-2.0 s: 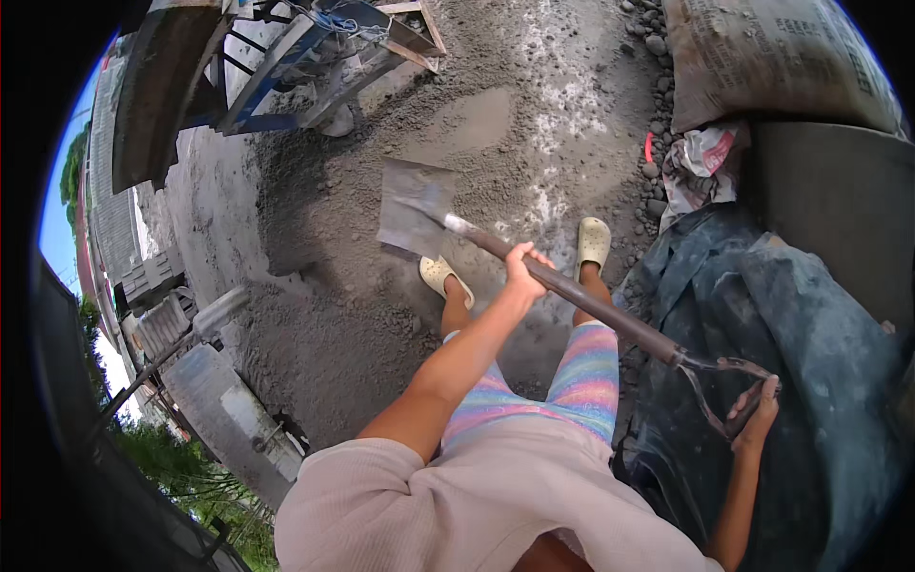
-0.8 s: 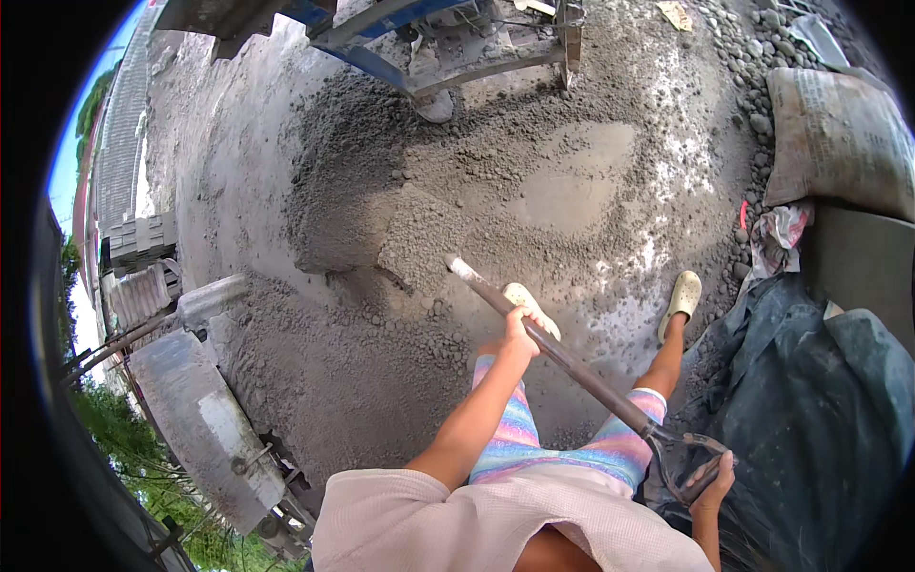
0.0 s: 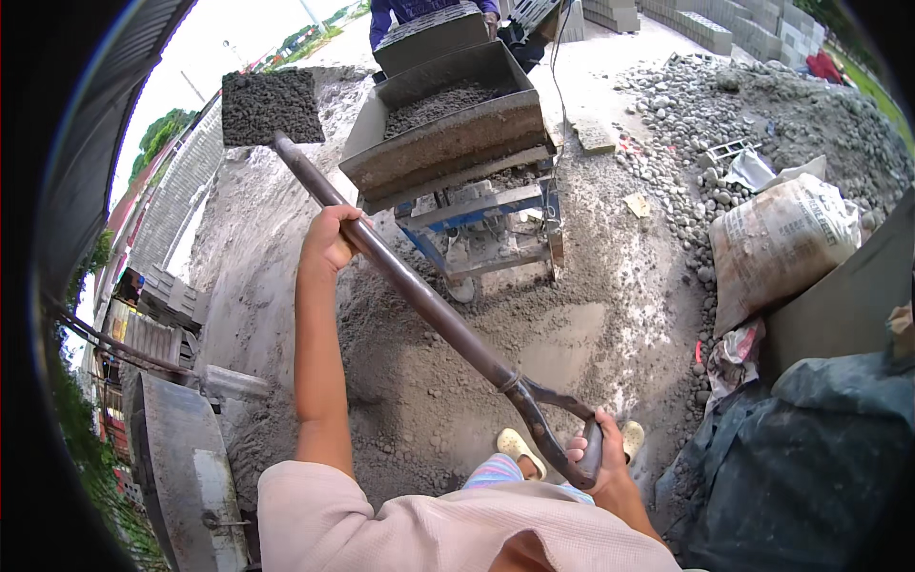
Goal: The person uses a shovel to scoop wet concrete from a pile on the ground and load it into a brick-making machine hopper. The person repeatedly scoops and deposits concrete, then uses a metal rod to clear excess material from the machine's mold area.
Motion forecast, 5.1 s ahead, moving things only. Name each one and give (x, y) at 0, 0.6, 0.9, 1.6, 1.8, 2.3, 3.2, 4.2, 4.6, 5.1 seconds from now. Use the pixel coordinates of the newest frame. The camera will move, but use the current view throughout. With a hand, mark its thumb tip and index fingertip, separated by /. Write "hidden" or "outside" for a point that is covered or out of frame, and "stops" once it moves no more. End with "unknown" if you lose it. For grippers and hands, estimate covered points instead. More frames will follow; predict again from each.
metal shovel with D-grip handle: (379, 255) (450, 295) (566, 430) (699, 460) (633, 430) (595, 447) (695, 445) (747, 260) (693, 251) (590, 282)
left hand: (356, 208)/(356, 210) (379, 182)/(379, 186) (484, 365)/(486, 378) (694, 448)/(693, 453) (620, 418)/(618, 424) (573, 427)/(570, 432) (679, 433)/(677, 438) (726, 269)/(729, 274) (668, 266)/(671, 270) (543, 295)/(544, 300)
right hand: (603, 406)/(587, 433) (632, 430)/(611, 452) (724, 469)/(707, 485) (820, 468)/(811, 489) (751, 440)/(745, 458) (695, 504)/(685, 517) (789, 492)/(780, 504) (829, 217)/(831, 231) (759, 198)/(765, 209) (653, 254)/(661, 251)

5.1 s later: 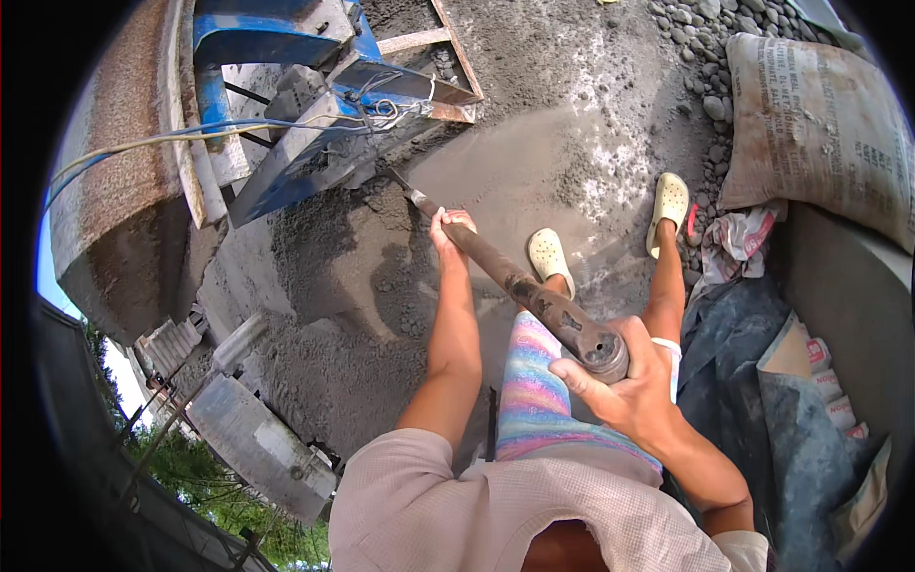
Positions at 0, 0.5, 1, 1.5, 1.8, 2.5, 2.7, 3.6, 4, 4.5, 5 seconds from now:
metal shovel with D-grip handle: (483, 255) (636, 281) (576, 205) (478, 231) (480, 266) (323, 437) (266, 462) (213, 473) (440, 442) (571, 407) (455, 320)
left hand: (439, 207)/(441, 219) (611, 233)/(610, 243) (535, 185)/(536, 194) (445, 208)/(448, 215) (447, 235)/(448, 242) (305, 389)/(308, 395) (231, 415)/(235, 417) (166, 493)/(165, 477) (405, 415)/(409, 420) (580, 371)/(580, 374) (439, 292)/(442, 299)
right hand: (562, 368)/(596, 328) (802, 363)/(795, 359) (618, 259)/(627, 259) (600, 228)/(612, 242) (616, 290)/(621, 293) (472, 458)/(493, 453) (445, 475)/(463, 472) (478, 509)/(466, 509) (623, 489)/(625, 488) (649, 523)/(645, 527) (551, 376)/(552, 373)

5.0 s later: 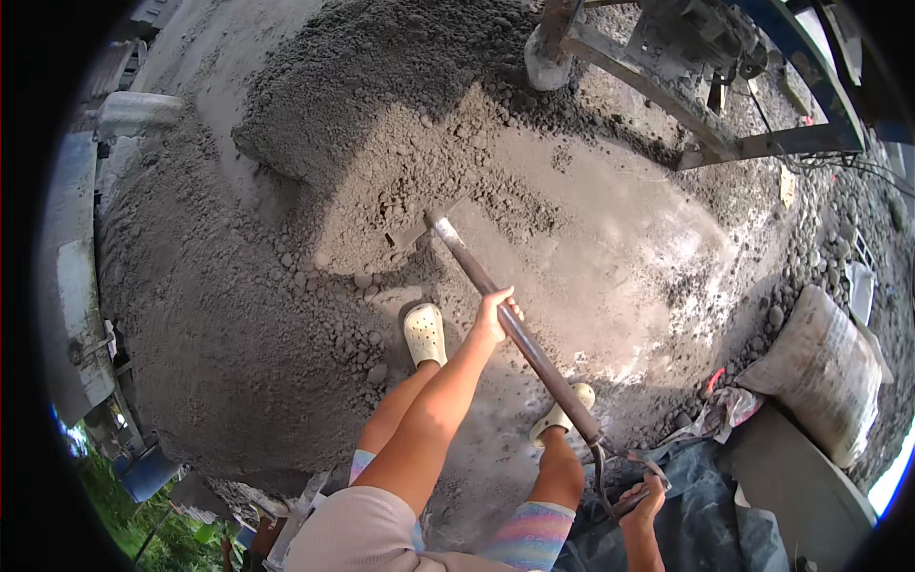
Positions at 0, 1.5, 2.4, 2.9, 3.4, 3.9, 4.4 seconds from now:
metal shovel with D-grip handle: (520, 337) hidden outside (166, 483) (91, 256) hidden hidden
right hand: (650, 474)/(643, 471) outside (822, 485)/(796, 504) (829, 535)/(724, 523) (233, 69)/(256, 140) (140, 122)/(150, 171) (97, 129)/(108, 148)

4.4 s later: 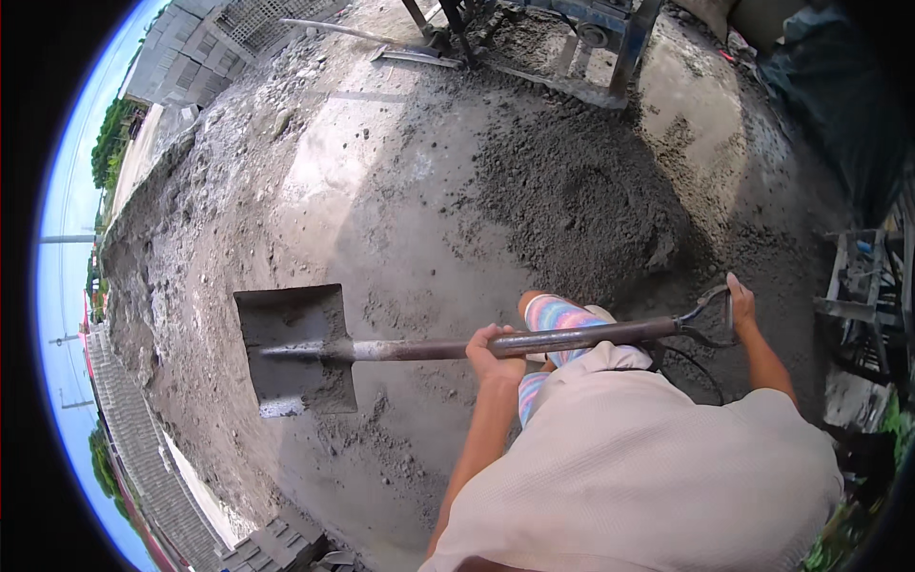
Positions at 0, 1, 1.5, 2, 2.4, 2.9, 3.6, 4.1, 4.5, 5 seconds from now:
metal shovel with D-grip handle: (532, 342) (359, 216) (345, 287) (387, 251) (423, 246) (455, 233) (453, 251) (428, 297) (457, 249) outside
left hand: (492, 327)/(495, 330) (377, 199)/(373, 201) (375, 288)/(372, 287) (396, 264)/(392, 263) (431, 259)/(429, 256) (487, 228)/(481, 231) (482, 245)/(478, 241) (459, 295)/(453, 293) (485, 250)/(479, 247) outside
right hand: (732, 276)/(727, 291) (381, 349)/(369, 354) (258, 358)/(252, 345) (331, 308)/(321, 295) (371, 300)/(364, 292) (352, 325)/(344, 302) (334, 362)/(329, 350) (321, 383)/(320, 370) (399, 321)/(399, 302) (542, 197)/(536, 178)

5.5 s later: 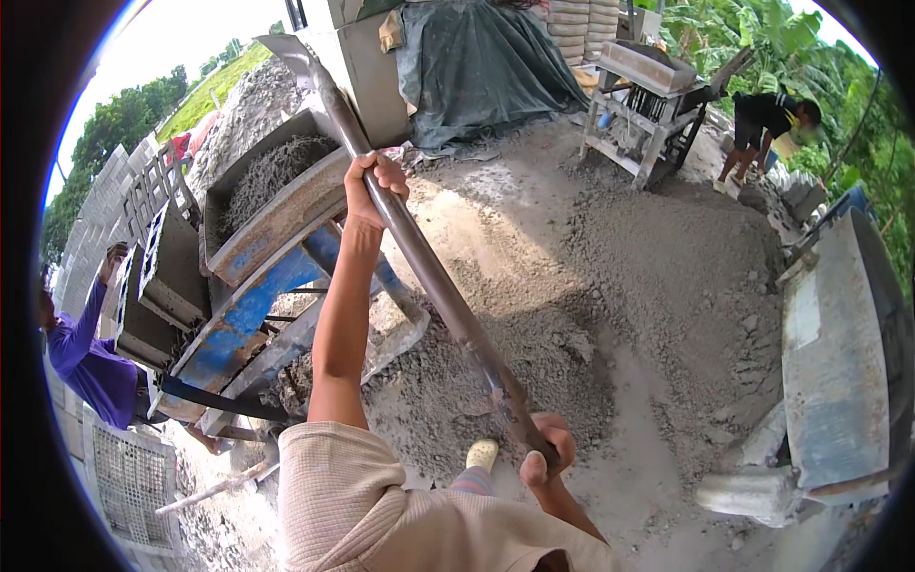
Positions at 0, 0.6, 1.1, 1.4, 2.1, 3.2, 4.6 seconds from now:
metal shovel with D-grip handle: (407, 236) (636, 463) (619, 492) (601, 503) (533, 388) (639, 378) (586, 517)
left hand: (373, 157)/(376, 167) (635, 432)/(632, 436) (618, 477)/(615, 482) (593, 480)/(591, 484) (535, 341)/(531, 349) (613, 316)/(612, 328) (585, 490)/(584, 494)
right hand: (533, 455)/(542, 434) outside (730, 552)/(719, 561) (687, 569)/outside (633, 549)/(616, 554) (725, 496)/(701, 494) outside

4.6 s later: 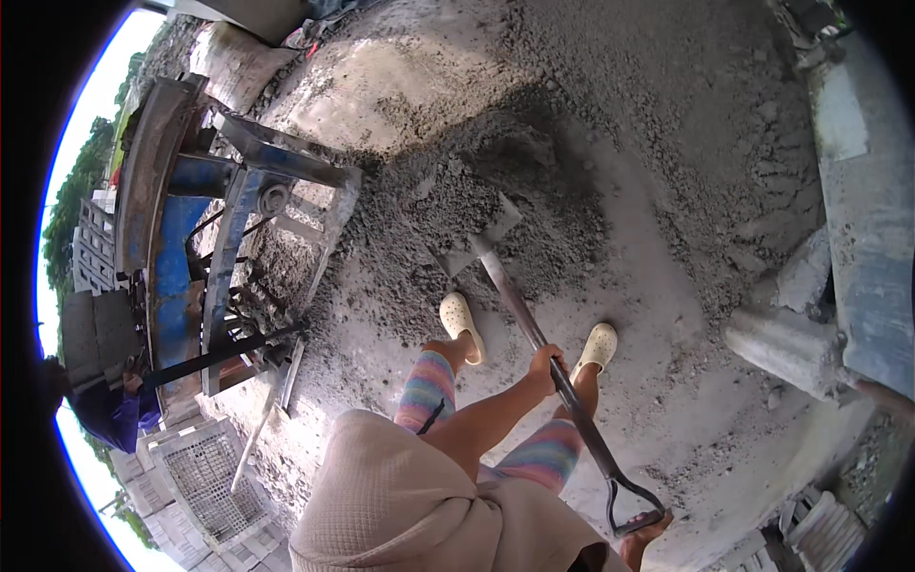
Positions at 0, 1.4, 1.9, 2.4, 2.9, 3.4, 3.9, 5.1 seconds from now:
metal shovel with D-grip handle: (563, 386) (268, 210) (647, 454) (557, 354) (572, 394) (561, 431) (196, 116) (502, 265)
left hand: (559, 348)/(556, 353) (178, 77)/(195, 95) (638, 419)/(634, 423) (548, 326)/(545, 331) (563, 366)/(560, 370) (558, 406)/(557, 412) (192, 61)/(190, 70) (402, 161)/(404, 177)
right hand: (675, 511)/(654, 516) (711, 446)/(661, 425) (735, 547)/(720, 556) (672, 436)/(661, 448) (676, 486)/(662, 494) outside (637, 400)/(590, 388) (751, 415)/(725, 410)

